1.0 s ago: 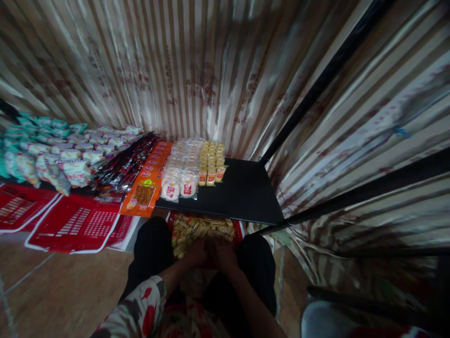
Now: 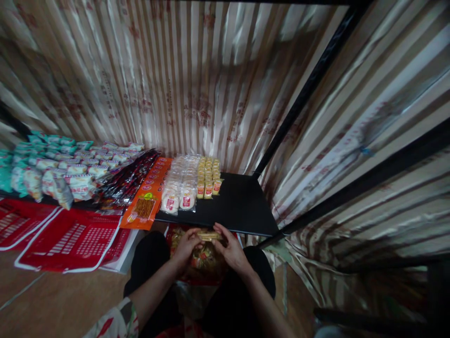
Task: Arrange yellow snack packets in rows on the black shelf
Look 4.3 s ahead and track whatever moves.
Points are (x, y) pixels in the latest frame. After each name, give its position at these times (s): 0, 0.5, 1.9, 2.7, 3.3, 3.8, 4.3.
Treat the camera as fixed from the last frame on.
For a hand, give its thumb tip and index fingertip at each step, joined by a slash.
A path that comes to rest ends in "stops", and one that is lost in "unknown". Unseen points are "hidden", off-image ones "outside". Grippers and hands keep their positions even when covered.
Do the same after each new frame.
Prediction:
yellow snack packet: (209, 236) (213, 229) (218, 192) stops
left hand: (203, 237)/(202, 231) (206, 230)/(213, 233) (210, 208)/(215, 196) (215, 206)/(217, 195) (213, 206)/(216, 195) (211, 209)/(216, 196) (210, 210)/(216, 196)
right hand: (215, 241)/(215, 223) (219, 227)/(219, 220) (220, 193)/(223, 187) (218, 194)/(217, 188) (220, 184)/(220, 182) (227, 176)/(223, 174) (224, 161)/(214, 162)

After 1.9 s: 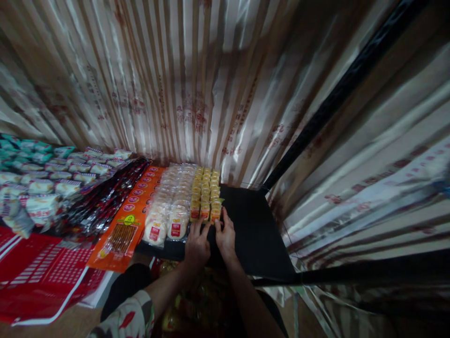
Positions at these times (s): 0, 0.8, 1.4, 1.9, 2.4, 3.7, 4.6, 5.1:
left hand: (204, 240)/(210, 223) (210, 236)/(213, 221) (207, 236)/(212, 221) (205, 239)/(213, 222) (205, 240)/(212, 221) (169, 293)/(175, 280) (178, 279)/(185, 268) (174, 280)/(173, 271)
right hand: (217, 219)/(221, 209) (215, 219)/(214, 209) (218, 207)/(218, 201) (227, 195)/(222, 190) (223, 176)/(212, 176) (184, 297)/(179, 286) (189, 269)/(184, 269) (187, 289)/(185, 289)

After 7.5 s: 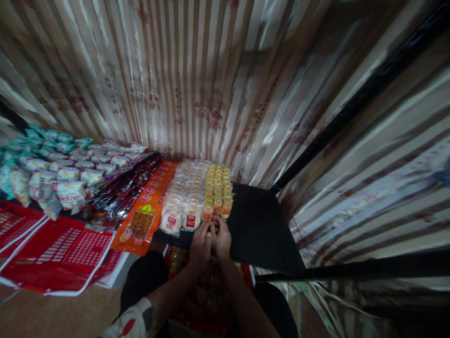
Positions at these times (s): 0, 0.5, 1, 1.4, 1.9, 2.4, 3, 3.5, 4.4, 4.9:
yellow snack packet: hidden hidden hidden hidden hidden hidden (208, 275) (212, 264) (224, 224) (218, 218)
left hand: (208, 234)/(211, 223) (210, 235)/(214, 224) (209, 238)/(212, 227) (200, 269)/(204, 258) (187, 301)/(194, 292) (190, 291)/(197, 289) (203, 257)/(205, 261) (210, 257)/(208, 261) (212, 251)/(218, 246) (209, 237)/(215, 229)
right hand: (213, 223)/(212, 219) (214, 225)/(210, 219) (214, 225)/(209, 220) (210, 254)/(201, 248) (196, 302)/(186, 295) (198, 298)/(193, 287) (210, 280)/(208, 268) (218, 271)/(217, 257) (229, 222)/(232, 214) (224, 217)/(225, 209)

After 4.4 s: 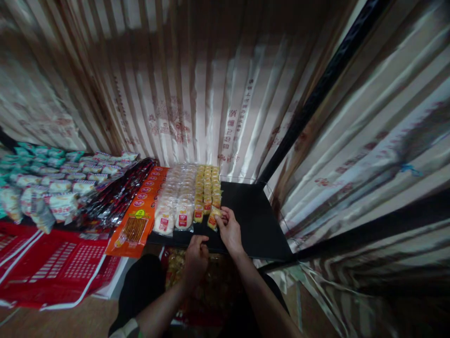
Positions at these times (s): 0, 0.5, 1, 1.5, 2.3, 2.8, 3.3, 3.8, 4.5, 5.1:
yellow snack packet: hidden hidden hidden hidden hidden hidden (197, 271) (210, 265) (222, 236) (219, 214)
left hand: (204, 245)/(209, 240) (201, 233)/(206, 225) (201, 230)/(205, 217) (203, 233)/(207, 221) (179, 290)/(179, 283) (182, 299)/(184, 295) (196, 261)/(199, 256) (207, 260)/(206, 253) (217, 245)/(214, 239) (210, 234)/(214, 220)
right hand: (217, 216)/(220, 209) (213, 212)/(214, 205) (213, 215)/(209, 212) (215, 218)/(208, 211) (190, 271)/(183, 266) (186, 292)/(182, 295) (201, 274)/(200, 265) (217, 262)/(217, 254) (226, 235)/(230, 227) (223, 212)/(225, 205)

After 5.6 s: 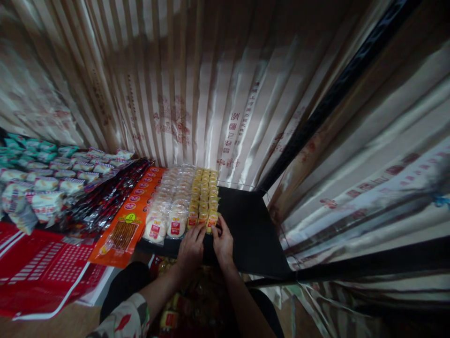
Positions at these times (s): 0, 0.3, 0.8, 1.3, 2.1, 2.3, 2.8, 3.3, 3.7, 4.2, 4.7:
left hand: (200, 242)/(208, 229) (201, 242)/(207, 228) (200, 241)/(205, 226) (200, 243)/(206, 230) (177, 269)/(183, 257) (180, 256)/(182, 240) (182, 255)/(181, 236) (175, 255)/(179, 239) (167, 269)/(175, 257) (167, 287)/(173, 270) (165, 275)/(171, 264)
right hand: (215, 226)/(218, 215) (214, 225)/(216, 214) (213, 224)/(216, 213) (214, 225)/(219, 216) (187, 253)/(181, 245) (184, 219)/(178, 212) (183, 197)/(180, 193) (172, 195)/(172, 187) (158, 203)/(161, 193) (181, 288)/(176, 278) (180, 277)/(177, 264)

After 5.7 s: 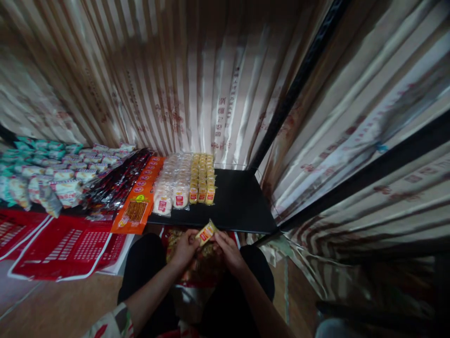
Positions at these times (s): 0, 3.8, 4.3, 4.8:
yellow snack packet: (206, 234) (215, 163) stops
left hand: (200, 239)/(200, 234) (236, 215)/(232, 205) (204, 249)/(200, 242) (200, 232)/(202, 229)

